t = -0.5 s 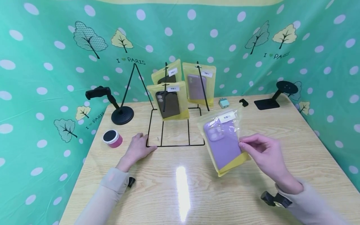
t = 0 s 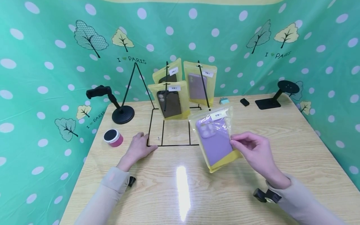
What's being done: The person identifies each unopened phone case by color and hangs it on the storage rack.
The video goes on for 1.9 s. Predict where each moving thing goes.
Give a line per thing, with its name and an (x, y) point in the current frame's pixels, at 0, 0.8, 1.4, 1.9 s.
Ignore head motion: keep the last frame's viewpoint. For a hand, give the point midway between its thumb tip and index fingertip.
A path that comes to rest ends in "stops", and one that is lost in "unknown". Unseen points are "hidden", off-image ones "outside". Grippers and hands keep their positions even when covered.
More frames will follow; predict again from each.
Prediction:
purple phone case in yellow-backed pouch: (215, 139) (209, 120) (205, 108) (203, 103)
right hand: (231, 142) (223, 124) (217, 113) (213, 109)

